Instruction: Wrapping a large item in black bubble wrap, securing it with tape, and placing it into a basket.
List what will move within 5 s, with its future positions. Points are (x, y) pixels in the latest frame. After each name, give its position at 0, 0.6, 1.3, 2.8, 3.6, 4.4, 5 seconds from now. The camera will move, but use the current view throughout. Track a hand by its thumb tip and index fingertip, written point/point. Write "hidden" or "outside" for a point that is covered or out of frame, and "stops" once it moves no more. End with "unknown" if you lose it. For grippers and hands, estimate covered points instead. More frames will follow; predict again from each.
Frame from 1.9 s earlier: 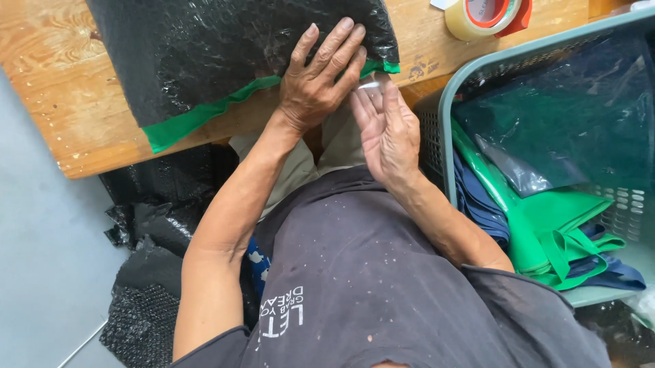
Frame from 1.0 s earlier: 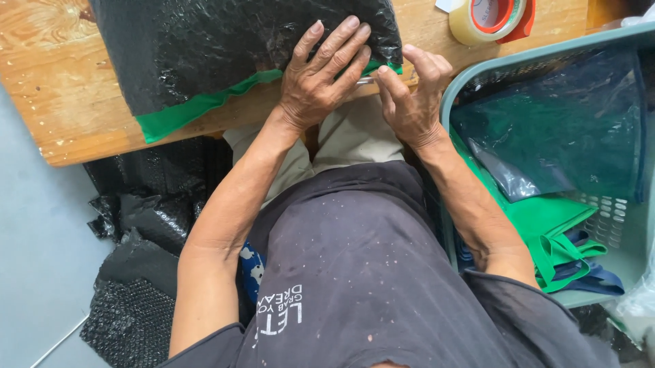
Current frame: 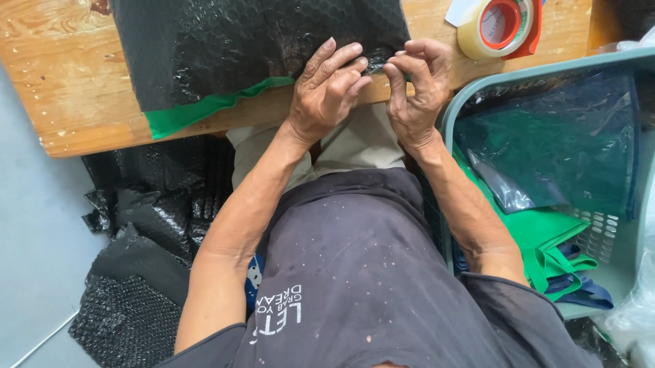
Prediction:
black bubble-wrapped package with green edge: (256, 47) (259, 42) (258, 40) (258, 40) (257, 39) (262, 32) outside
left hand: (370, 77)/(360, 77) (366, 58)/(361, 64) (368, 41)/(361, 49) (351, 55)/(358, 55) (367, 51)/(357, 47) (311, 72)/(315, 75) (204, 54)/(193, 44)
right hand: (392, 62)/(392, 62) (379, 49)/(414, 34) (374, 61)/(399, 35) (387, 59)/(388, 41) (383, 43)/(391, 34) (380, 37)/(387, 9) outside

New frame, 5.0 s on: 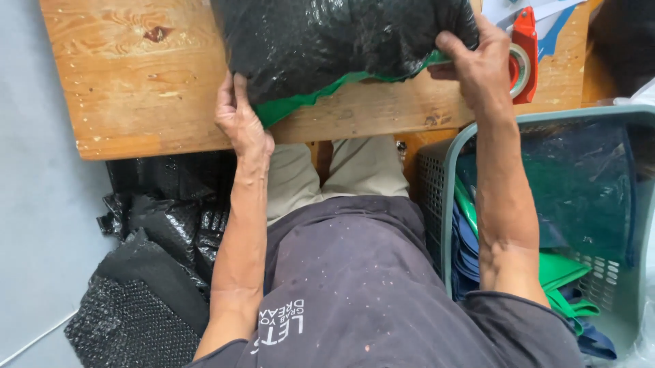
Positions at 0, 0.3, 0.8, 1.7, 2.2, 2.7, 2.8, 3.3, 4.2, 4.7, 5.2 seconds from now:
black bubble-wrapped package with green edge: (343, 43) (345, 51) (346, 55) (340, 59) (342, 56) (340, 54) (343, 55) (332, 51) (330, 76) stops
red tape dispenser with clear tape roll: (520, 63) (520, 63) (520, 63) (520, 63) (520, 63) (520, 63) (520, 63) (520, 63) (384, 162) (328, 183) (316, 192)
left hand: (237, 80)/(229, 71) (230, 107)/(225, 89) (251, 130)/(226, 93) (234, 108)/(234, 98) (241, 115)/(240, 101) (244, 110)/(242, 101) (252, 103)/(243, 100) (259, 98)/(248, 104) (302, 145)/(349, 138) (304, 159)/(298, 150) (284, 157)/(273, 145)
right hand: (439, 39)/(443, 23) (427, 55)/(493, 18) (259, 111)/(260, 83) (256, 114)/(263, 83) (262, 96)/(263, 81) (260, 127)/(259, 94) (262, 106)/(262, 93) (474, 44)/(520, 30) (396, 166)/(405, 161) (346, 188)/(328, 168) (339, 209)/(307, 182)

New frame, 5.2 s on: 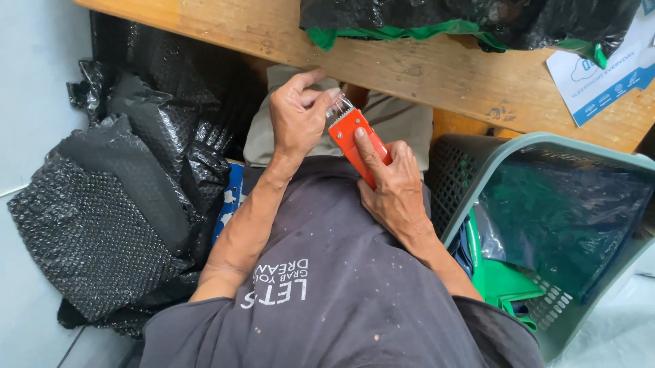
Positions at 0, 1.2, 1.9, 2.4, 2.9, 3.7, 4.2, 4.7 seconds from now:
red tape dispenser with clear tape roll: (358, 145) (358, 156) (358, 134) (360, 131) (633, 102) (619, 89) stops
strip of clear tape: (340, 103) (328, 108) hidden hidden (416, 127) (391, 121) (367, 119) (358, 114)
left hand: (336, 91)/(326, 71) (306, 82)/(291, 64) (363, 130)/(368, 116) (427, 199)/(436, 180) (380, 115)/(372, 83) (335, 99)/(356, 92) (307, 97)/(330, 86) (309, 97)/(326, 87)
right hand: (372, 172)/(358, 132) (367, 186)/(359, 141) (359, 172)/(357, 134) (360, 155)/(363, 129) (621, 112)/outside (402, 144)/(402, 131) (407, 124)/(398, 99) (375, 131)/(371, 109)

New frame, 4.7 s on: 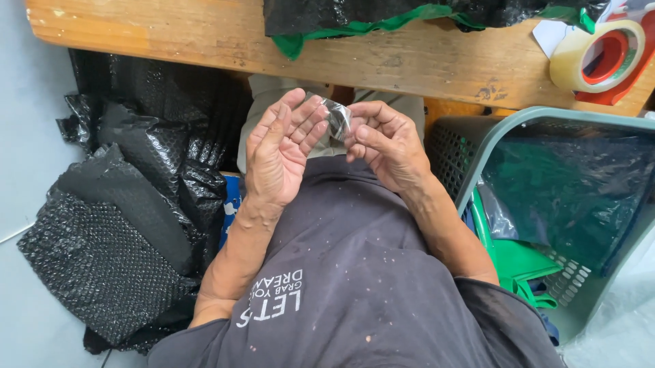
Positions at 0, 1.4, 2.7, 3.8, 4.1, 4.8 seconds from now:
black bubble-wrapped package with green edge: (430, 10) (430, 10) (430, 10) (430, 10) (430, 10) outside
strip of clear tape: (336, 118) (324, 109) (358, 139) (342, 158) (363, 131) (330, 88)
left hand: (282, 108)/(300, 94) (290, 113)/(286, 91) (342, 134)/(351, 123) (305, 145)/(293, 88) (277, 55)/outside (266, 39)/outside
right hand: (356, 132)/(350, 109) (328, 143)/(361, 107) (384, 136)/(387, 139) (345, 144)/(346, 128) (366, 115)/(365, 104) (337, 91)/(334, 77)

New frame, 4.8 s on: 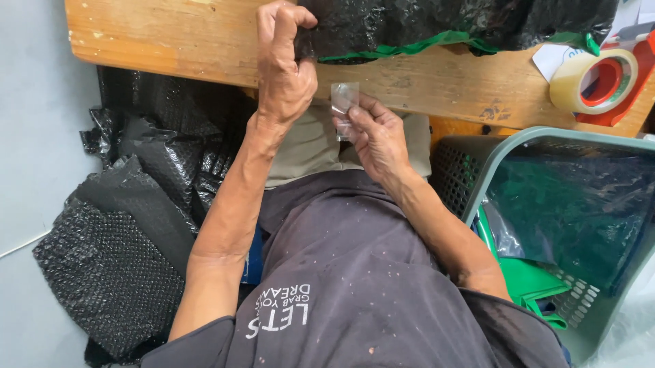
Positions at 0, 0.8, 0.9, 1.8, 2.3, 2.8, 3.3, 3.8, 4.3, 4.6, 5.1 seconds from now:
strip of clear tape: (345, 107) (334, 90) (334, 90) (329, 92) (319, 90) (325, 103) (321, 103) (325, 107) hidden hidden hidden
left hand: (291, 63)/(310, 26) (301, 55)/(330, 40) (306, 55)/(328, 45) (324, 42)/(298, 28) (323, 45)/(300, 28) (317, 44)/(299, 30) (302, 63)/(283, 32) (300, 59)/(331, 50) (317, 68)/(328, 58) (326, 51)/(320, 59) (321, 51)/(325, 46)
right hand: (351, 110)/(348, 98) (341, 70)/(339, 70) (343, 69)/(341, 69) (352, 78)/(337, 86) (334, 103)/(333, 88) (333, 114)/(342, 105) (340, 103)/(333, 102) (346, 105)/(334, 107) (344, 97)/(342, 106) (346, 91)/(341, 102) (345, 70)/(339, 83)

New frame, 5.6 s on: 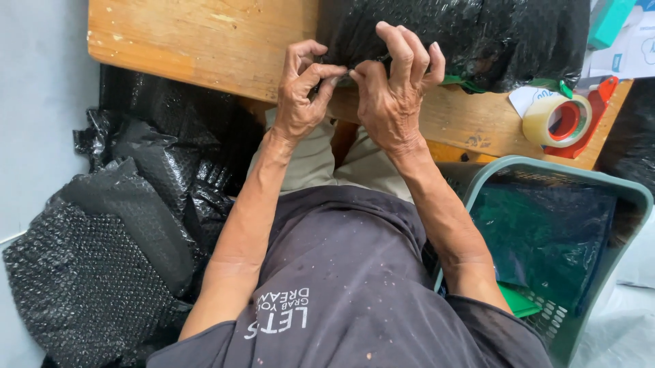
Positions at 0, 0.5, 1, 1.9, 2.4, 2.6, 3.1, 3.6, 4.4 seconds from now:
left hand: (336, 74)/(344, 71) (345, 74)/(331, 72) (337, 71)/(330, 72) (335, 74)/(327, 69) (335, 75)/(324, 69) (337, 73)/(310, 62) (348, 64)/(330, 62) (349, 66)/(313, 56) (345, 62)/(317, 48)
right hand: (361, 63)/(364, 77) (350, 54)/(389, 38) (338, 60)/(383, 32) (343, 76)/(380, 35) (358, 54)/(379, 36) (383, 62)/(393, 49) (353, 68)/(350, 68) stops

